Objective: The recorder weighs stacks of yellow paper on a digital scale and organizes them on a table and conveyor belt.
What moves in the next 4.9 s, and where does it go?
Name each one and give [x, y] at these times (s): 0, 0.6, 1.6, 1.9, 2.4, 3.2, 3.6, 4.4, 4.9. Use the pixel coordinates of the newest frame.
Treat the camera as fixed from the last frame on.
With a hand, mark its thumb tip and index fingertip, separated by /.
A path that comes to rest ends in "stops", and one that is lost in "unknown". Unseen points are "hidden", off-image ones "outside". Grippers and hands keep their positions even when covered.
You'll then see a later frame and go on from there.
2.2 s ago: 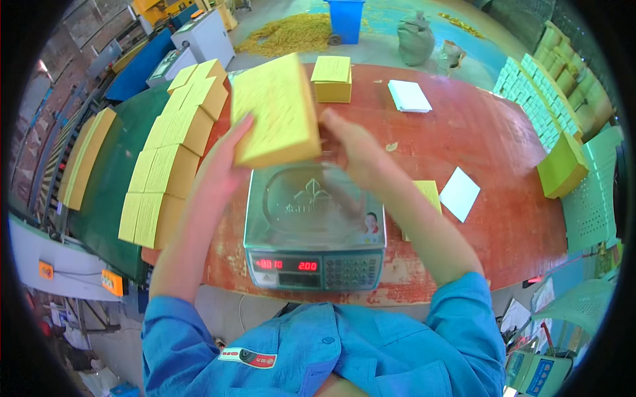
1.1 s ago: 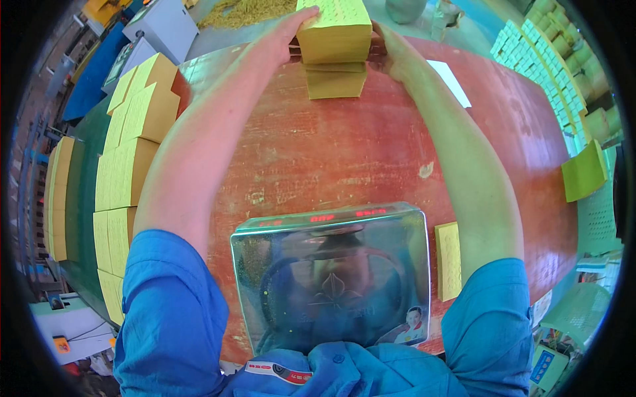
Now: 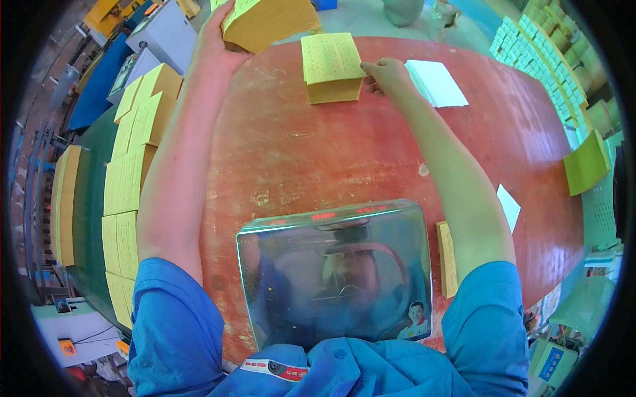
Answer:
thick stack of yellow paper: [266, 20] [241, 36] [305, 38] [325, 38] [331, 44] [334, 46] [329, 48] [329, 50] [318, 43]
left hand: [232, 4]/[237, 8] [211, 30]/[217, 34] [279, 18]/[279, 21] [301, 14]/[299, 19] [310, 20]/[309, 26] [310, 22]/[310, 32] [308, 25]/[300, 38] [309, 31]/[299, 37] [292, 38]/[291, 44]
right hand: [361, 65]/[366, 73] [361, 69]/[364, 68] [363, 63]/[362, 61] [376, 37]/[369, 45] [367, 36]/[364, 44] [361, 40]/[359, 45] [357, 42]/[356, 48] [358, 54]/[364, 63] [359, 63]/[353, 59]

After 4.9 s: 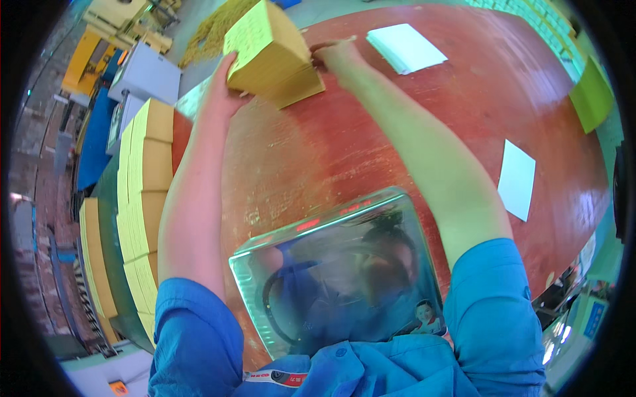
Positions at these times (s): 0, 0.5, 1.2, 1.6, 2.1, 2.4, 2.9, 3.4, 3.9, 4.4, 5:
thick stack of yellow paper: [262, 48] [267, 43] [284, 37] [278, 40] [284, 36] [200, 136] [190, 299] [235, 363] [230, 377] outside [511, 322]
shorter stack of yellow paper: [296, 87] [296, 87] [305, 81] [295, 86] [295, 86] [231, 171] [230, 285] [270, 343] [269, 360] [302, 379] [543, 291]
left hand: [233, 53]/[238, 58] [243, 40]/[247, 47] [229, 73]/[256, 71] [227, 65]/[250, 69] [253, 31]/[267, 46] [174, 136]/[192, 131] [169, 314]/[180, 301] [213, 379]/[219, 360] [211, 382]/[205, 361] outside/[244, 396] [480, 327]/[490, 312]
right hand: [312, 53]/[305, 50] [304, 6]/[305, 27] [311, 27]/[314, 33] [302, 28]/[305, 37] [315, 44]/[311, 54] [245, 125]/[251, 134] [218, 245]/[219, 239] [240, 320]/[244, 316] [298, 376]/[295, 366] [321, 386]/[314, 372] [563, 312]/[562, 296]

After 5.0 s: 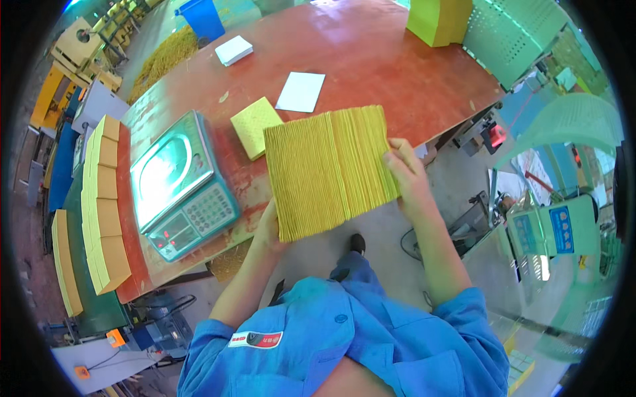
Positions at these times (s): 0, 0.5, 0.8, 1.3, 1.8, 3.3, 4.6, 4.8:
thick stack of yellow paper: [306, 179] [341, 143] [344, 146] [338, 115] [335, 118] [347, 128] [339, 111] [334, 114]
shorter stack of yellow paper: [369, 161] [391, 120] [393, 123] [390, 94] [391, 95] [402, 97] [396, 93] [390, 95]
left hand: [279, 193]/[297, 186] [316, 155]/[316, 145] [315, 159]/[315, 151] [317, 150]/[310, 124] [316, 144]/[303, 122] [324, 129]/[330, 131] [304, 117]/[308, 113] [303, 132]/[302, 122]
right hand: [385, 157]/[378, 146] [402, 108]/[395, 104] [409, 106]/[395, 115] [410, 103]/[402, 93] [414, 98]/[405, 90] [408, 79]/[409, 103] [412, 90]/[398, 84] [417, 99]/[406, 90]

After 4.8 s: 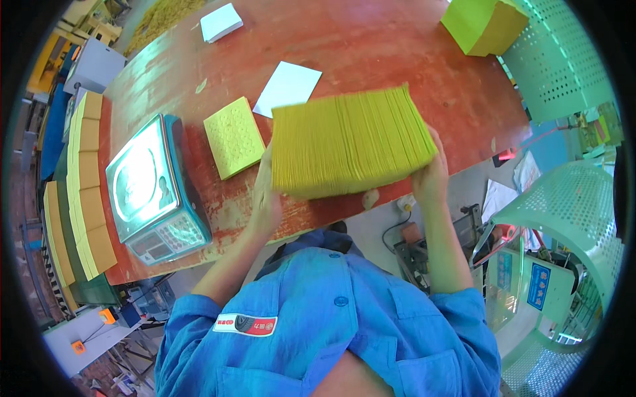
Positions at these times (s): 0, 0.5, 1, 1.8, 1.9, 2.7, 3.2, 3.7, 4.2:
thick stack of yellow paper: [318, 147] [315, 173] [319, 170] [338, 134] [318, 135] [86, 204] [81, 193] [87, 186] [92, 185]
shorter stack of yellow paper: [397, 134] [395, 155] [390, 154] [399, 139] [379, 143] [139, 182] [139, 170] [146, 172] [150, 194]
left hand: [274, 171]/[279, 146] [255, 166]/[258, 136] [279, 180]/[287, 159] [289, 162]/[277, 119] [262, 167]/[253, 118] [69, 227]/[77, 216] [72, 206]/[83, 195] [70, 203]/[81, 192] [74, 195]/[88, 183]
right hand: [431, 143]/[420, 124] [449, 137]/[433, 112] [418, 122]/[397, 100] [408, 141]/[395, 130] [391, 142]/[376, 132] [124, 174]/[120, 182] [120, 186]/[117, 185] [141, 203]/[137, 192] [270, 265]/[266, 261]

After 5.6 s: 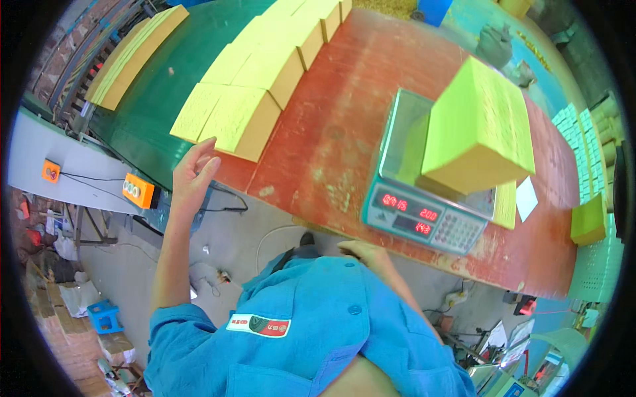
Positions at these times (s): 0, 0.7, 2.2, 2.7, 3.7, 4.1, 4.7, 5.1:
thin batch of yellow paper: [237, 119] [237, 119] [242, 107] [251, 147] [506, 104] [508, 105] [503, 113] [504, 118]
left hand: [215, 160]/[213, 143] [230, 129]/[226, 100] [213, 140]/[216, 128] [216, 150]/[222, 135] [477, 70]/[471, 78] [479, 69]/[467, 75] [454, 68]/[439, 77] [263, 129]/[275, 135]
right hand: [347, 259]/[343, 246] [318, 213]/[313, 204] [279, 159]/[270, 159] [276, 159]/[279, 143] [529, 113]/[517, 101] [531, 116]/[519, 105] [532, 129]/[522, 116] [525, 213]/[521, 204]

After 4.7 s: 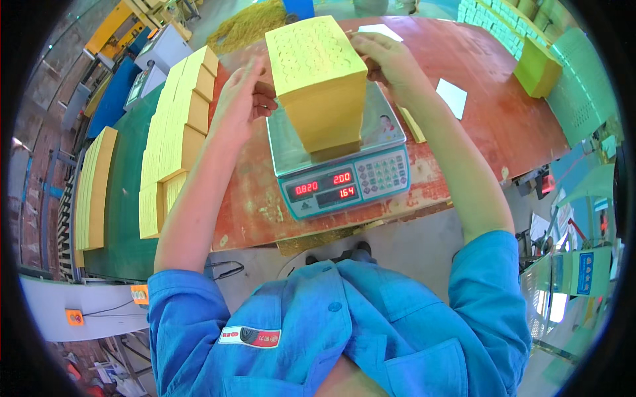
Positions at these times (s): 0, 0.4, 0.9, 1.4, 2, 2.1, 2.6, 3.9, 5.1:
thin batch of yellow paper: [175, 191] [175, 191] [175, 191] [175, 191] [179, 202] [194, 216] [209, 194] [319, 41] hidden
left hand: [259, 63]/[265, 75] [188, 194]/[201, 192] [193, 208]/[205, 207] [185, 230]/[176, 216] [184, 231]/[180, 221] [198, 245]/[194, 233] [188, 213]/[200, 201] [276, 41]/[275, 59] [183, 211]/[202, 211]
right hand: [360, 43]/[354, 41] [447, 110]/[440, 106] [438, 126]/[430, 121] [387, 169]/[375, 168] [239, 214]/[234, 217] [218, 217]/[218, 222] [223, 200]/[222, 184] [350, 30]/[346, 28] [442, 159]/[438, 152]

